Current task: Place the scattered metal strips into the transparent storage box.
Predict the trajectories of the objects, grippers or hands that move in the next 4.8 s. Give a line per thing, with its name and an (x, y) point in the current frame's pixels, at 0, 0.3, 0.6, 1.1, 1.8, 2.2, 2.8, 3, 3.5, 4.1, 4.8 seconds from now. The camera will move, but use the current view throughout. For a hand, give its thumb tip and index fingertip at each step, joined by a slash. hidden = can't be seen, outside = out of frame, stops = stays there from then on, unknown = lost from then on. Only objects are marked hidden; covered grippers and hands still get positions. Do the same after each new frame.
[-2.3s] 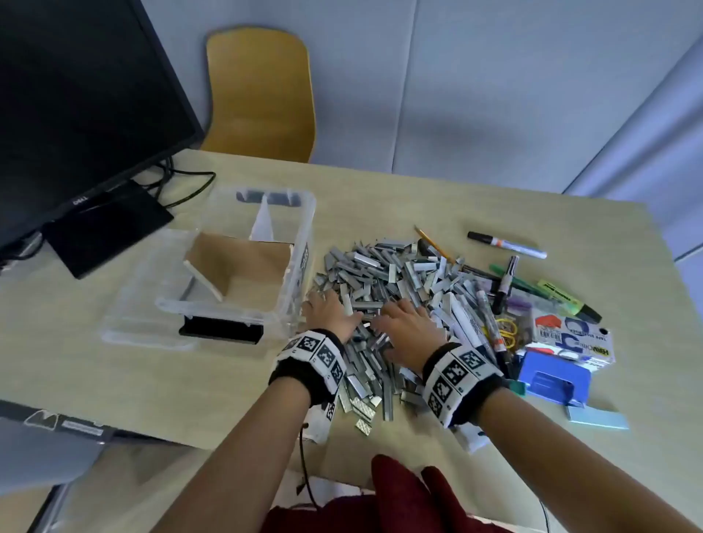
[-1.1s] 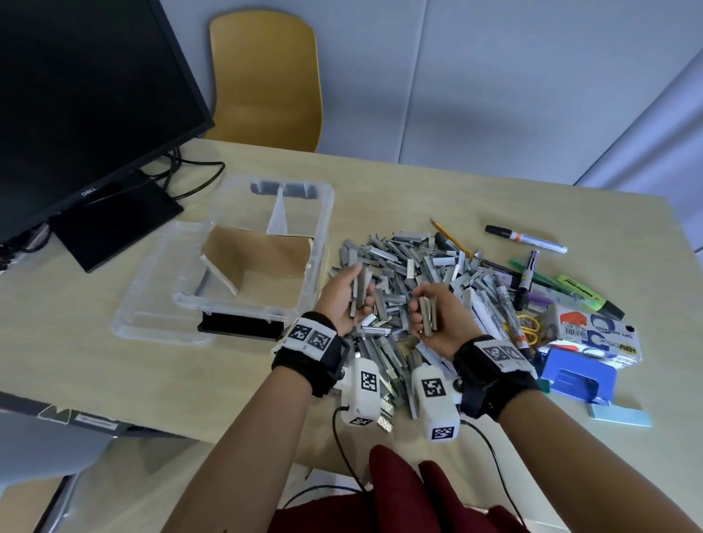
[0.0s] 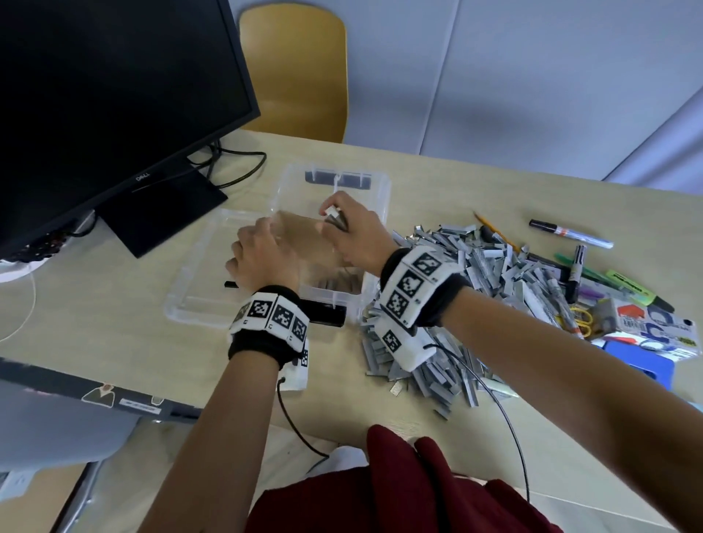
bunch of metal staple strips: (336, 218) (321, 254) (355, 253) (355, 253) (355, 253) (355, 253) (355, 253) (355, 253) (355, 253) hidden hidden
bunch of metal staple strips: hidden hidden hidden hidden hidden hidden (489, 296) (485, 293) (474, 284) (459, 274) (359, 196)
left hand: (272, 240)/(265, 221) (271, 238)/(269, 211) (275, 229)/(275, 200) (376, 220)/(374, 227) (418, 276)/(427, 269) (398, 294)/(405, 272) (433, 265)/(427, 278) (445, 290)/(446, 277) (441, 280)/(437, 266) (335, 202)/(348, 200) (285, 212)/(272, 190)
right hand: (321, 220)/(321, 215) (319, 253)/(317, 249) (371, 219)/(363, 213) (389, 307)/(390, 303) (452, 267)/(458, 272) (425, 288)/(441, 293) (478, 266)/(478, 269) (465, 293)/(471, 298) (449, 305)/(459, 315) (438, 244)/(449, 260) (352, 202)/(370, 212)

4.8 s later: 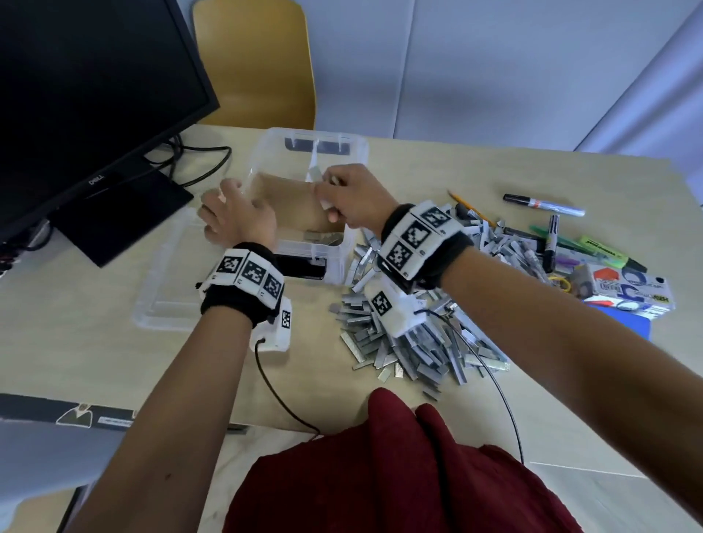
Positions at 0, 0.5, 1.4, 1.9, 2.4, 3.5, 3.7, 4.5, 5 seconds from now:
bunch of metal staple strips: hidden hidden hidden hidden (383, 286) (387, 280) (378, 276) (396, 265) (406, 259)
bunch of metal staple strips: hidden hidden hidden hidden hidden (460, 286) (445, 265) (465, 278) (477, 287)
left hand: (250, 204)/(235, 182) (235, 222)/(225, 191) (389, 316)/(374, 305) (399, 325)/(383, 292) (380, 282)/(394, 277) (389, 269)/(389, 272) (393, 252)/(385, 264) (409, 271)/(391, 254) (409, 262)/(398, 249)
right hand: (318, 186)/(337, 194) (293, 229)/(299, 229) (394, 322)/(406, 313) (405, 321)/(415, 307) (431, 285)/(435, 291) (453, 271)/(460, 273) (413, 277)/(435, 276) (453, 257)/(454, 263) (462, 265)/(469, 275)

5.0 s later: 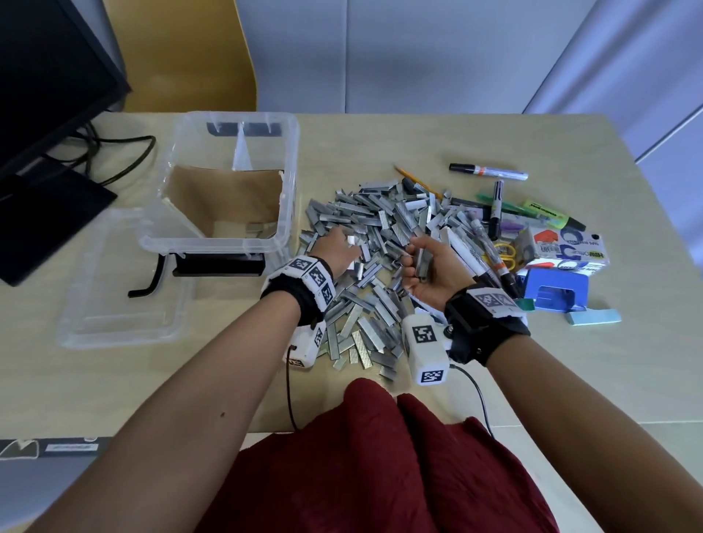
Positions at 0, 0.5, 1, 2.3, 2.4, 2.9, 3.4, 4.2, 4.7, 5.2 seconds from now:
bunch of metal staple strips: (354, 241) (267, 162) hidden hidden hidden hidden hidden hidden hidden hidden
bunch of metal staple strips: (423, 263) (393, 251) (380, 248) hidden hidden hidden hidden hidden hidden hidden
left hand: (356, 244)/(346, 231) (263, 146)/(262, 161) (264, 181)/(253, 194) (213, 196)/(209, 162) (263, 180)/(276, 169) (351, 321)/(355, 293) (354, 281)/(354, 283) (356, 298)/(355, 286) (347, 263)/(360, 261) (345, 275)/(325, 278)
right hand: (407, 243)/(414, 252) (377, 233)/(383, 241) (363, 229)/(370, 235) (329, 201)/(323, 202) (352, 225)/(352, 231) (380, 298)/(389, 288) (384, 267)/(390, 283) (378, 290)/(383, 289) (412, 238)/(416, 252) (359, 299)/(377, 301)

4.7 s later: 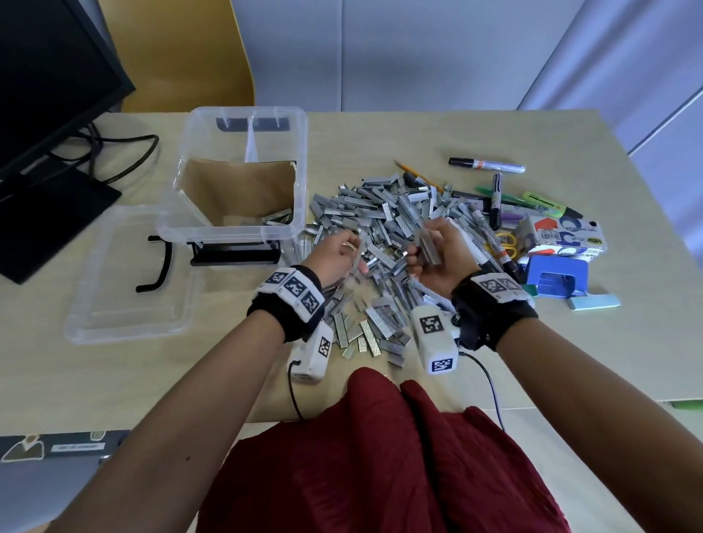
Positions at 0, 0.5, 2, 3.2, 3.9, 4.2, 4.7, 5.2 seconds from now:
bunch of metal staple strips: (357, 255) hidden (249, 174) hidden hidden hidden hidden hidden
bunch of metal staple strips: (426, 244) hidden (403, 249) (234, 191) hidden hidden hidden hidden
left hand: (354, 254)/(367, 252) (352, 265)/(334, 267) (246, 148)/(258, 158) (178, 204)/(161, 167) (320, 217)/(322, 223) (340, 294)/(330, 289) (341, 290)/(337, 288) (344, 264)/(338, 275)
right hand: (418, 227)/(422, 240) (366, 289)/(384, 290) (393, 230)/(384, 240) (235, 192)/(235, 202) (355, 242)/(353, 247) (365, 319)/(370, 309) (373, 285)/(373, 283) (379, 275)/(384, 280)

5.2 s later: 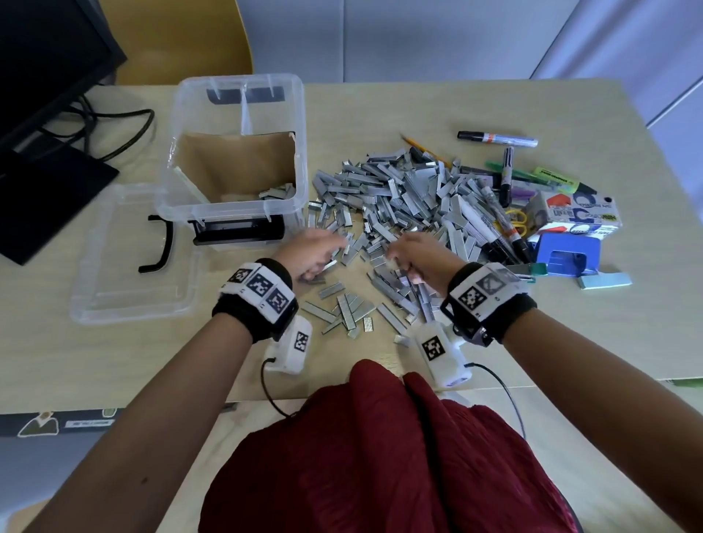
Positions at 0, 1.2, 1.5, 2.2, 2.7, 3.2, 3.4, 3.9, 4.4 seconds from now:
bunch of metal staple strips: (333, 255) (331, 245) (332, 241) (336, 234) (243, 153) (273, 190) (273, 190) hidden hidden
bunch of metal staple strips: hidden hidden hidden (420, 248) (397, 232) (379, 217) (333, 174) hidden hidden
left hand: (350, 242)/(343, 253) (351, 242)/(330, 264) (338, 278)/(324, 281) (348, 241)/(346, 253) (242, 141)/(256, 129) (249, 141)/(255, 139) (178, 150)/(177, 138) (178, 195)/(177, 161) (216, 177)/(215, 157)
right hand: (385, 254)/(390, 259) (375, 286)/(388, 267) (370, 278)/(383, 266) (409, 231)/(409, 237) (390, 205)/(385, 220) (371, 191)/(366, 198) (319, 151)/(317, 157) (238, 160)/(230, 152) (331, 162)/(310, 156)

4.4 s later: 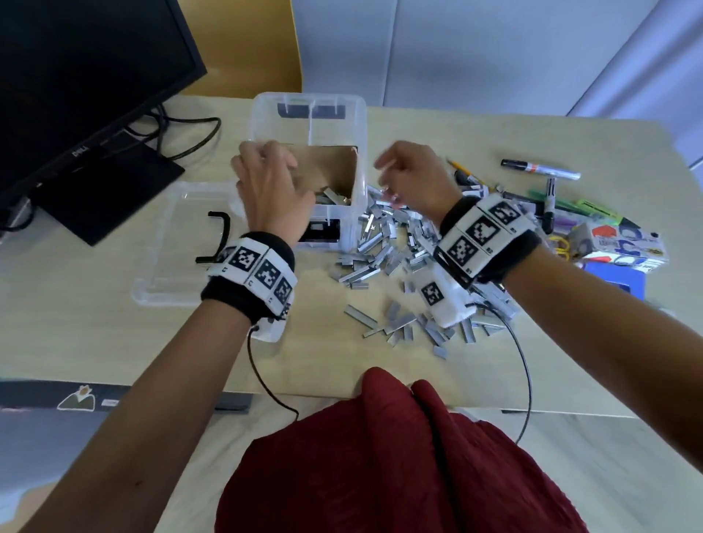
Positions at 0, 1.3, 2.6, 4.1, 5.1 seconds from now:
bunch of metal staple strips: hidden hidden (351, 265) (317, 168) hidden
bunch of metal staple strips: hidden (418, 247) (394, 235) (432, 230) (324, 185)
left hand: (289, 179)/(289, 162) (372, 260)/(364, 264) (355, 245)/(367, 255) (318, 136)/(315, 149) (243, 185)/(241, 159)
right hand: (394, 175)/(375, 168) (408, 238)/(414, 244) (390, 250)/(397, 249) (417, 214)/(421, 222) (312, 167)/(303, 167)

